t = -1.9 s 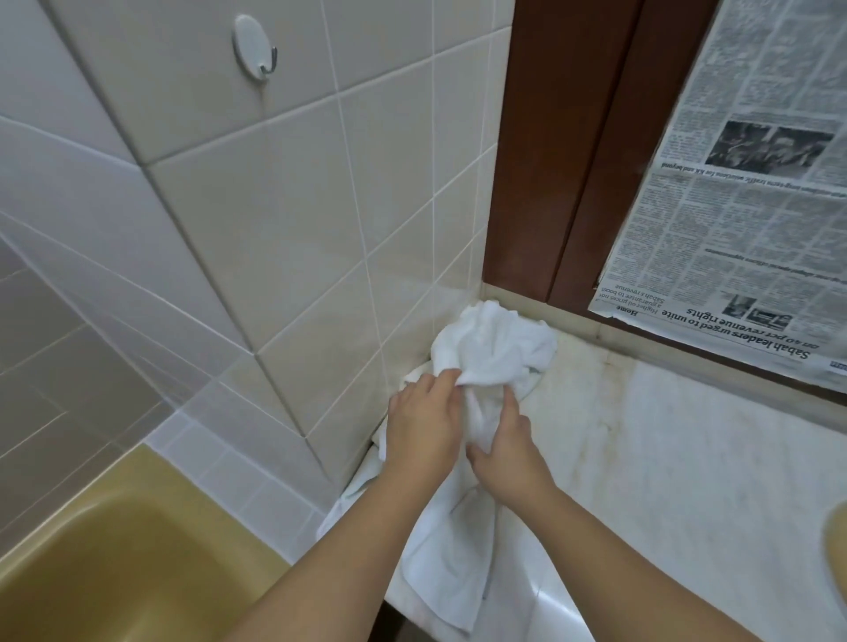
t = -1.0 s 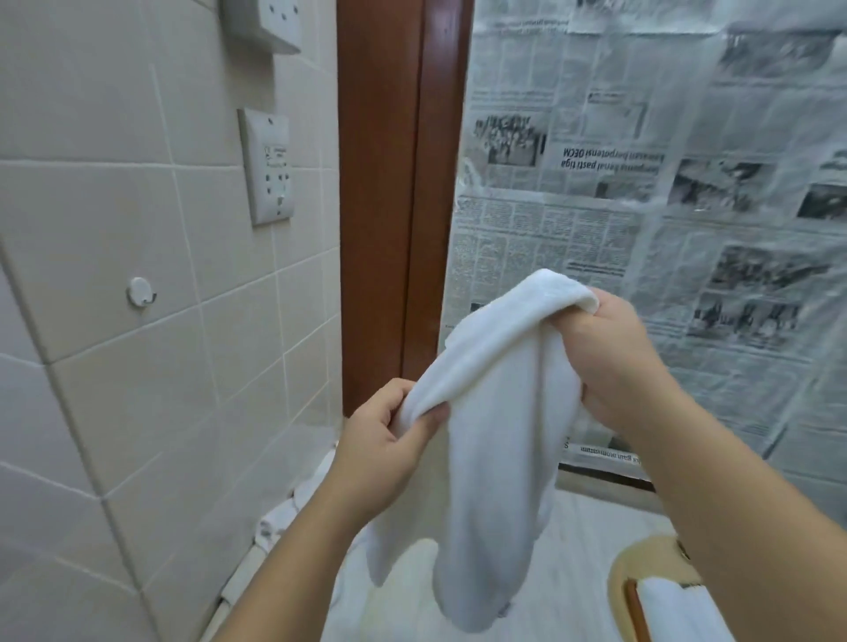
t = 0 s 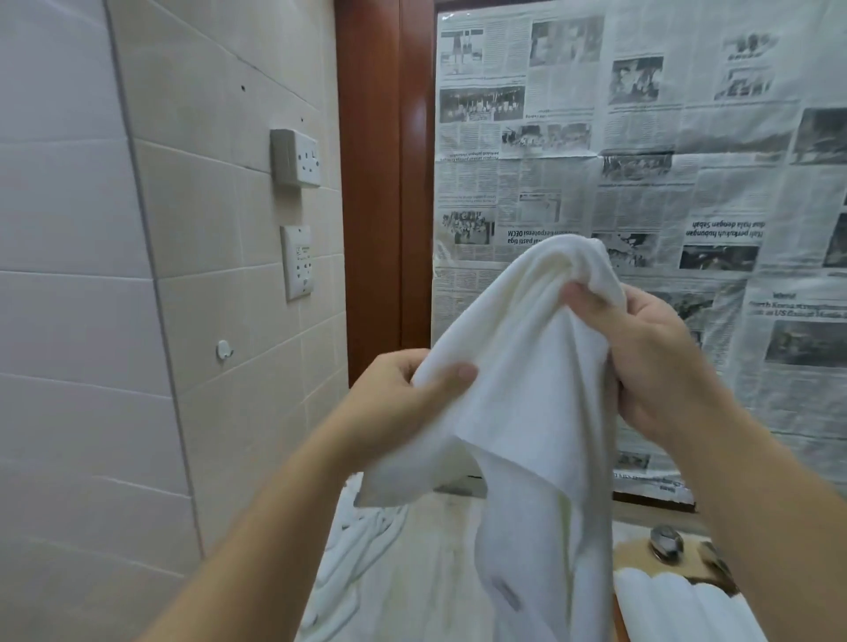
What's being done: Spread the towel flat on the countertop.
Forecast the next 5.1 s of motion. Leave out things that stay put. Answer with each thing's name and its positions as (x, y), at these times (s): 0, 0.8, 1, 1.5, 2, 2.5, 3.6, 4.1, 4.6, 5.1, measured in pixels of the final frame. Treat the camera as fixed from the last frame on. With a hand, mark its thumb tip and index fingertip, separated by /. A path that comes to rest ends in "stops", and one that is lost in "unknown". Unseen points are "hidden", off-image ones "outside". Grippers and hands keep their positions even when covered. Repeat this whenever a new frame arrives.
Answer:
white hand towel: (532, 424) (512, 507) (533, 526) (483, 578) (494, 637) outside outside outside outside outside
left hand: (472, 368)/(453, 394) (565, 322)/(536, 311) (551, 405)/(511, 409) (482, 385)/(461, 401) (520, 508)/(485, 502) (533, 592)/(515, 591) (401, 625)/(388, 629) (410, 587)/(402, 594) (415, 556)/(413, 563) (426, 521)/(424, 527)
right hand: (564, 295)/(549, 296) (545, 347)/(537, 345) (567, 351)/(563, 372) (515, 504)/(501, 497) (561, 444)/(565, 458) outside/(514, 595) outside outside (591, 590)/(594, 595) (560, 548)/(561, 551)

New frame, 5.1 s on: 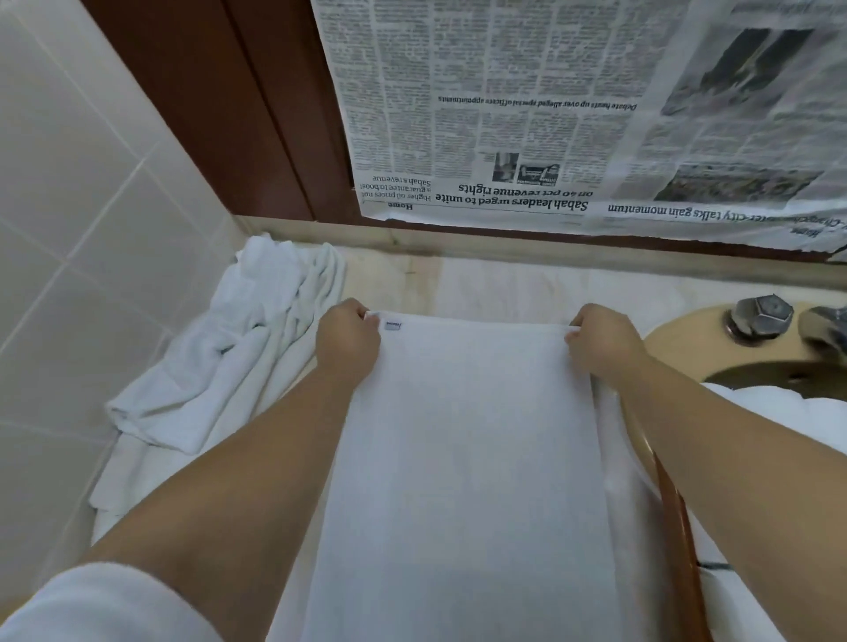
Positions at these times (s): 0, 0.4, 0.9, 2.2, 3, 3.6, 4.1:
white hand towel: (470, 477) (480, 399) (492, 398) (409, 426) (448, 453) (457, 459) (448, 451)
left hand: (366, 314)/(366, 320) (386, 260)/(376, 255) (442, 315)/(432, 312) (417, 448)/(433, 484) (399, 471)/(394, 491) (395, 482)/(390, 510) (373, 476)/(379, 499)
right hand: (577, 334)/(578, 334) (569, 275)/(585, 279) (567, 276)/(582, 284) (495, 260)/(496, 262) (459, 312)/(467, 284) (462, 278)/(472, 278) (458, 271)/(467, 272)

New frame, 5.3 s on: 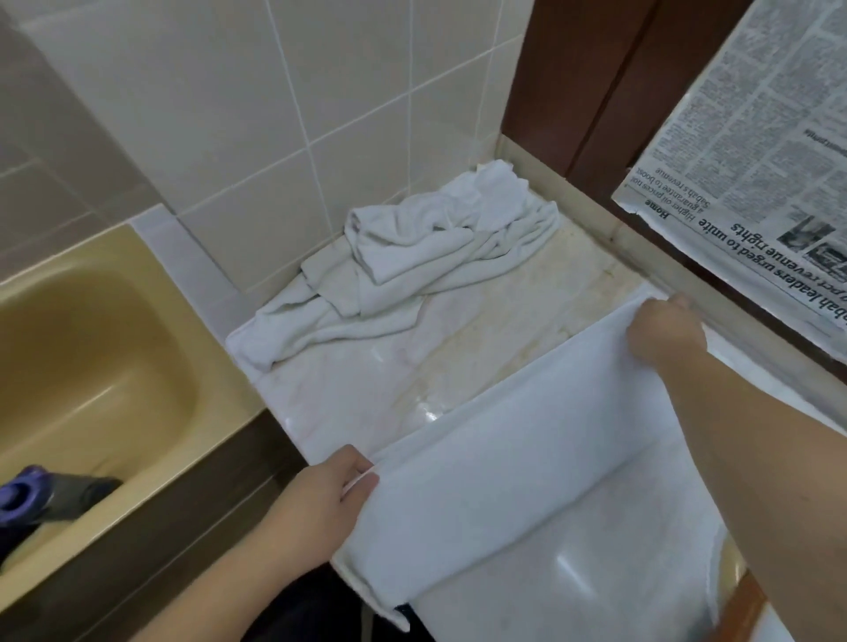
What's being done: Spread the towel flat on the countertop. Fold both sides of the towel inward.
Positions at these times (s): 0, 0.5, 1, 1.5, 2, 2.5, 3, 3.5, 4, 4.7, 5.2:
white hand towel: (523, 453) (527, 446) (512, 446) (516, 450) (542, 434) (523, 445) (527, 446) (545, 431) (555, 411) (549, 430) (541, 434)
left hand: (374, 472)/(369, 483) (346, 464)/(335, 475) (306, 504)/(316, 494) (409, 477)/(403, 449) (525, 519)/(491, 424) (538, 523)/(498, 421) (536, 504)/(510, 423) (546, 544)/(533, 450) (559, 522)/(543, 431) (424, 524)/(442, 496) (390, 487)/(402, 477)
right hand: (657, 330)/(657, 328) (652, 327)/(654, 320) (651, 320)/(661, 317) (641, 333)/(645, 315) (509, 447)/(507, 395) (619, 349)/(629, 318) (522, 403)/(535, 360) (596, 344)/(602, 309) (591, 404)/(616, 373) (479, 576)/(489, 556) (472, 581)/(493, 568)

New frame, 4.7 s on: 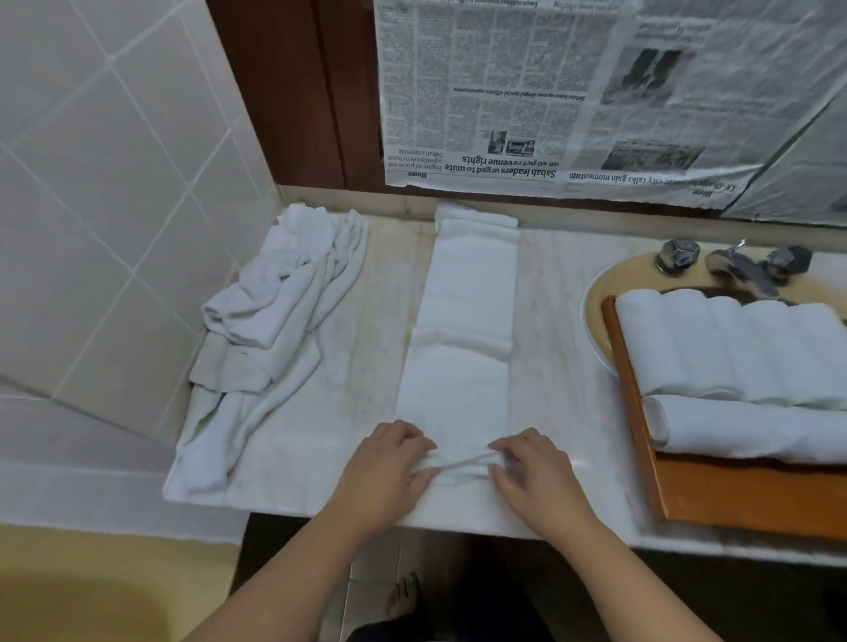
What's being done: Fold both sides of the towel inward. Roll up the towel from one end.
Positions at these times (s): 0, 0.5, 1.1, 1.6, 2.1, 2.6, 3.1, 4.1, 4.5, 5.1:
white hand towel: (461, 344) (458, 351) (460, 359) (463, 375) (464, 374) (466, 372) (467, 368) (468, 369) (468, 369) (469, 361)
left hand: (436, 470)/(433, 445) (395, 476)/(398, 461) (422, 529)/(419, 482) (399, 536)/(413, 512) (412, 502)/(421, 490) (401, 523)/(421, 498) (412, 481)/(427, 474) (446, 492)/(453, 483) (424, 510)/(450, 492) (436, 475)/(447, 463)
right hand: (492, 467)/(489, 451) (491, 475)/(496, 454) (478, 535)/(476, 483) (505, 552)/(500, 532) (508, 520)/(498, 509) (508, 541)/(500, 519) (512, 500)/(496, 489) (482, 500)/(474, 490) (498, 531)/(475, 497) (495, 491)/(479, 469)

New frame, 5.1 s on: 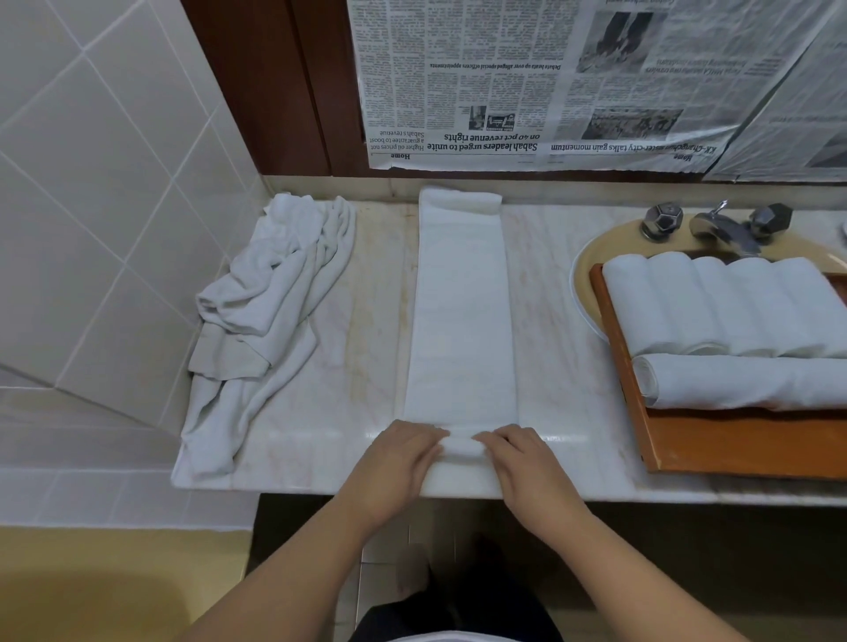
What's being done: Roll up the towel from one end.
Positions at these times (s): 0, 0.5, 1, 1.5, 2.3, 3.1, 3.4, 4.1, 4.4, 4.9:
left hand: (437, 444)/(447, 432) (430, 428)/(426, 425) (420, 419)/(425, 404) (417, 430)/(418, 413) (408, 392)/(408, 380) (453, 431)/(445, 400) (455, 433)/(448, 406) (447, 411)/(444, 408) (449, 426)/(442, 417) (448, 401)/(447, 392)
right hand: (495, 456)/(478, 437) (496, 446)/(493, 434) (506, 422)/(492, 414) (503, 443)/(501, 418) (507, 401)/(496, 394) (465, 420)/(479, 409) (467, 419)/(480, 410) (467, 409)/(485, 416) (471, 392)/(487, 410) (482, 424)/(491, 410)

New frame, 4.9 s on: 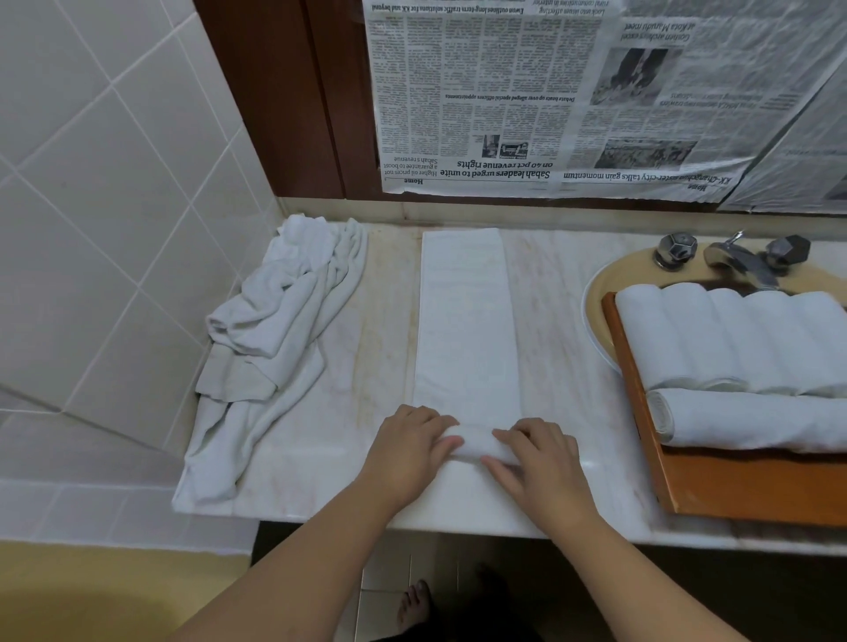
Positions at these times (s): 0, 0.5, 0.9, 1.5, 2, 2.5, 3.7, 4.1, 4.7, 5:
white hand towel: (467, 355) (468, 350) (468, 347) (471, 344) (473, 342) (473, 337) (469, 325) (468, 320) (463, 317) (463, 314)
left hand: (456, 432)/(455, 421) (453, 428)/(444, 416) (439, 417)/(442, 403) (436, 405)/(428, 405) (435, 409)/(425, 393) (428, 397)/(424, 386) (437, 410)/(439, 386) (437, 373)/(435, 359) (444, 349)/(426, 347) (437, 352)/(432, 356)
right hand: (490, 457)/(500, 441) (503, 422)/(501, 414) (499, 420)/(516, 416) (517, 409)/(511, 405) (514, 387)/(528, 393) (510, 383)/(521, 395) (504, 400)/(505, 379) (504, 364)/(496, 364) (515, 380)/(508, 361) (500, 384)/(503, 360)

